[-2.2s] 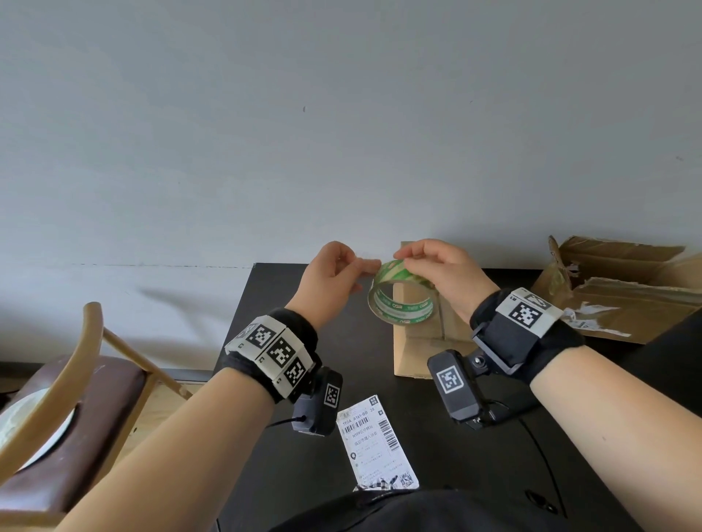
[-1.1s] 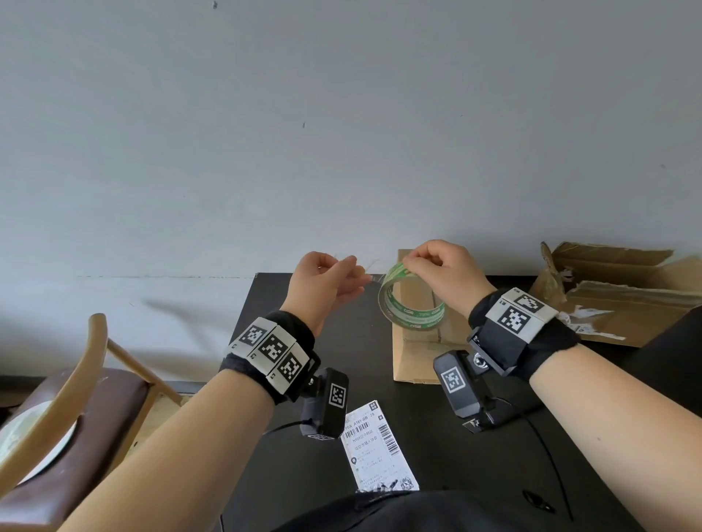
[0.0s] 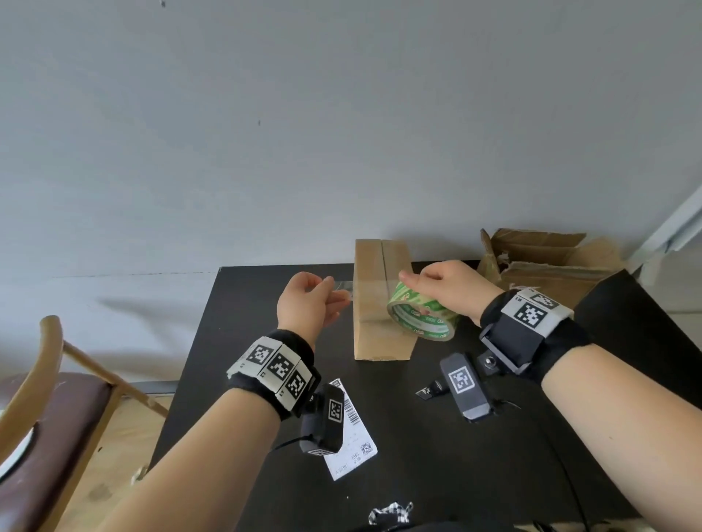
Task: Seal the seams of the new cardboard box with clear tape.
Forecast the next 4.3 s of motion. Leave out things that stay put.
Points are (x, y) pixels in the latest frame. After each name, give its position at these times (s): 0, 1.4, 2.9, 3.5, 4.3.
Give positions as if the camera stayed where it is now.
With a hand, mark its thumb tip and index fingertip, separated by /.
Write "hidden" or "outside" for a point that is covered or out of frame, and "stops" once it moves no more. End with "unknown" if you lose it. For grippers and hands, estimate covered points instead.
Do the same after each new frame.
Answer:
green-printed roll of clear tape: (422, 312) (454, 325) (448, 333) (427, 342) (410, 353)
new closed cardboard box: (383, 298) (383, 298) (392, 289) (387, 288) (382, 284)
left hand: (326, 277)/(325, 285) (341, 306)/(340, 314) (413, 333)/(399, 295) (384, 340)/(374, 300) (395, 324)/(359, 302)
right hand: (396, 271)/(416, 299) (420, 304)/(435, 316) (415, 313)/(431, 328) (409, 305)/(425, 334) (409, 314)/(412, 346)

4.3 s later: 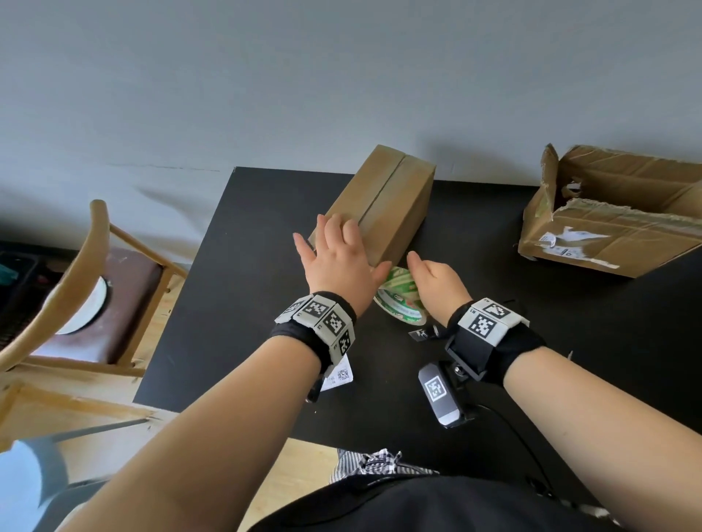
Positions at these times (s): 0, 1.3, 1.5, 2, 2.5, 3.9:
green-printed roll of clear tape: (400, 296) (337, 303) (339, 305) (342, 305) (345, 307) (384, 337)
new closed cardboard box: (380, 211) (372, 227) stops
black utility knife: (437, 331) (377, 272) (364, 270) (352, 265) (352, 271) (439, 316)
left hand: (389, 261)/(353, 228) (334, 293)/(321, 278) (333, 285)/(324, 277) (339, 283)/(328, 280) (339, 285)/(327, 280) (387, 339)/(384, 307)
right hand: (409, 251)/(406, 288) (376, 270)/(366, 256) (363, 265)/(364, 262) (352, 262)/(352, 255) (351, 269)/(352, 262) (445, 327)/(447, 308)

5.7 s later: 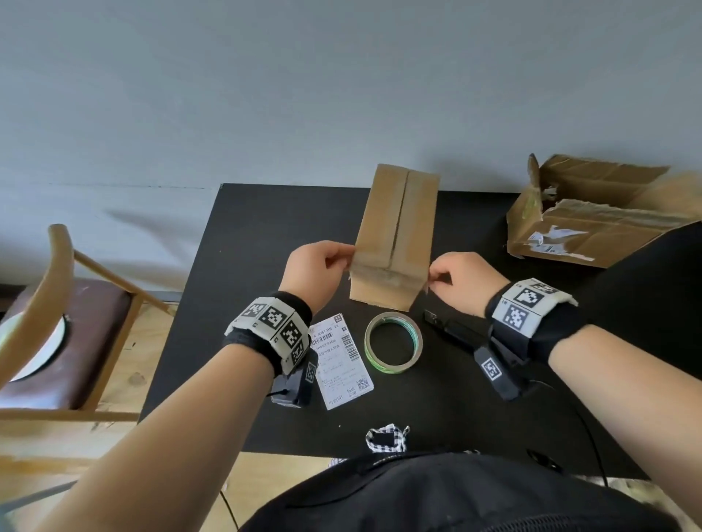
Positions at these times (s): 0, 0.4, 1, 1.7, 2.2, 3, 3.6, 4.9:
new closed cardboard box: (395, 236) (409, 241) (412, 242) (410, 242) (410, 242) (406, 239) (406, 241) (452, 229)
left hand: (337, 258)/(353, 246) (367, 279)/(375, 262) (373, 285)/(376, 267) (385, 290)/(371, 276) (384, 277)/(369, 277) (392, 277)/(393, 238) (379, 272)/(394, 239) (477, 272)/(469, 226)
right hand: (427, 281)/(425, 285) (439, 282)/(450, 291) (441, 282)/(452, 295) (446, 288)/(445, 290) (438, 281)/(462, 300) (413, 281)/(412, 238) (427, 282)/(411, 238) (500, 254)/(497, 240)

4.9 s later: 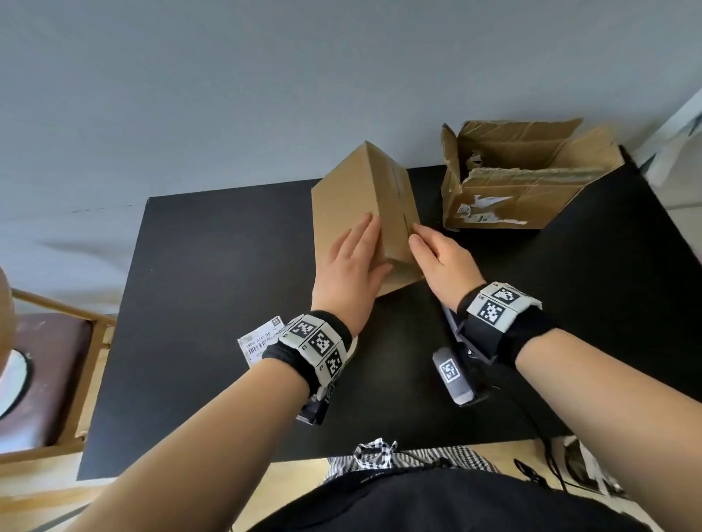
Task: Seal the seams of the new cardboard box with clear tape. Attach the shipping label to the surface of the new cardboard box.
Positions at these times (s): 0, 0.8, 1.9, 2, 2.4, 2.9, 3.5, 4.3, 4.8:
new closed cardboard box: (365, 216) (307, 232) (328, 200) (330, 215) (344, 224) stops
white printed shipping label: (264, 343) (264, 343) (264, 343) (264, 343) (264, 343) (264, 343) (234, 398) (207, 316) (224, 303)
left hand: (389, 259)/(376, 213) (341, 271)/(266, 231) (309, 254)/(287, 235) (313, 257)/(293, 243) (317, 260)/(306, 230) (273, 367)/(253, 325) (253, 367)/(253, 336) (260, 277)/(219, 228) (266, 275)/(259, 261)
right hand: (411, 236)/(414, 220) (353, 259)/(336, 239) (344, 198)/(358, 200) (347, 204)/(357, 215) (371, 209)/(372, 225) (274, 300)/(265, 291) (266, 342)/(269, 337) (280, 242)/(279, 252) (285, 220)/(291, 221)

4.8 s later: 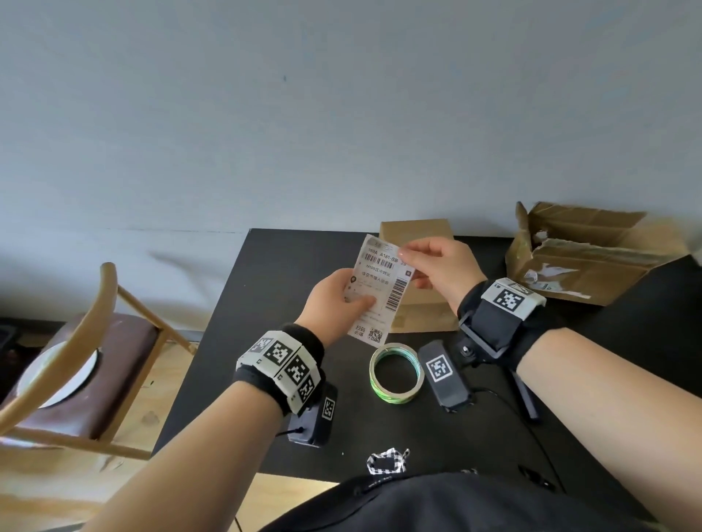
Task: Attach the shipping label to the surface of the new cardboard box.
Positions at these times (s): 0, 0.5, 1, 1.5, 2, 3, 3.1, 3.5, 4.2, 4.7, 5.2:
white printed shipping label: (380, 290) (389, 305) (404, 292) (418, 280) (414, 255) (375, 284) (369, 294) (344, 287) (406, 236) (430, 248) (424, 251)
white label backing paper: hidden hidden hidden hidden hidden (318, 343) (312, 345) (329, 362) stops
left hand: (372, 293)/(367, 280) (373, 256)/(378, 269) (382, 249)/(395, 257) (403, 251)/(411, 258) (401, 251)/(407, 261) (286, 339)/(295, 346) (281, 338)/(289, 335) (324, 304)/(320, 290) (380, 234)/(385, 232) (411, 290)/(391, 242) (414, 295)/(392, 241)
right hand: (398, 251)/(400, 253) (397, 260)/(396, 253) (388, 259)/(391, 262) (402, 261)/(411, 261) (416, 247)/(415, 258) (399, 262)/(389, 272) (392, 267)/(383, 276) (369, 268)/(363, 277) (433, 245)/(428, 248) (451, 254)/(449, 261) (444, 255)/(441, 265)

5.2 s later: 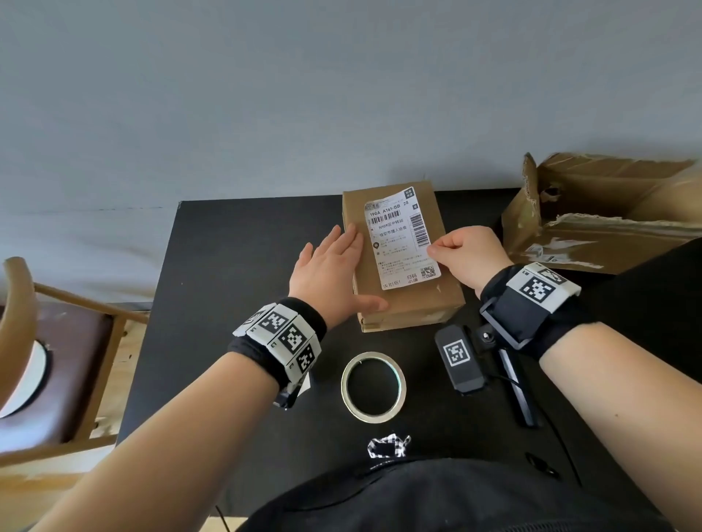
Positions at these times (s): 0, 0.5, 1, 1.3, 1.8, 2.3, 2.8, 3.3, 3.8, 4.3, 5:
left hand: (390, 300)/(359, 224) (391, 300)/(366, 219) (392, 301)/(379, 230) (392, 301)/(380, 232) (392, 301)/(383, 233) (393, 302)/(382, 233) (397, 262)/(380, 210) (398, 278)/(377, 217) (403, 318)/(385, 254) (399, 280)/(386, 231) (391, 224)/(384, 190)
right hand: (428, 241)/(424, 252) (426, 244)/(423, 256) (424, 246)/(423, 258) (422, 246)/(422, 259) (419, 248)/(423, 262) (428, 239)/(440, 240) (391, 248)/(395, 204) (387, 251)/(389, 208) (386, 300)/(396, 259) (397, 281)/(412, 233) (395, 265)/(409, 215)

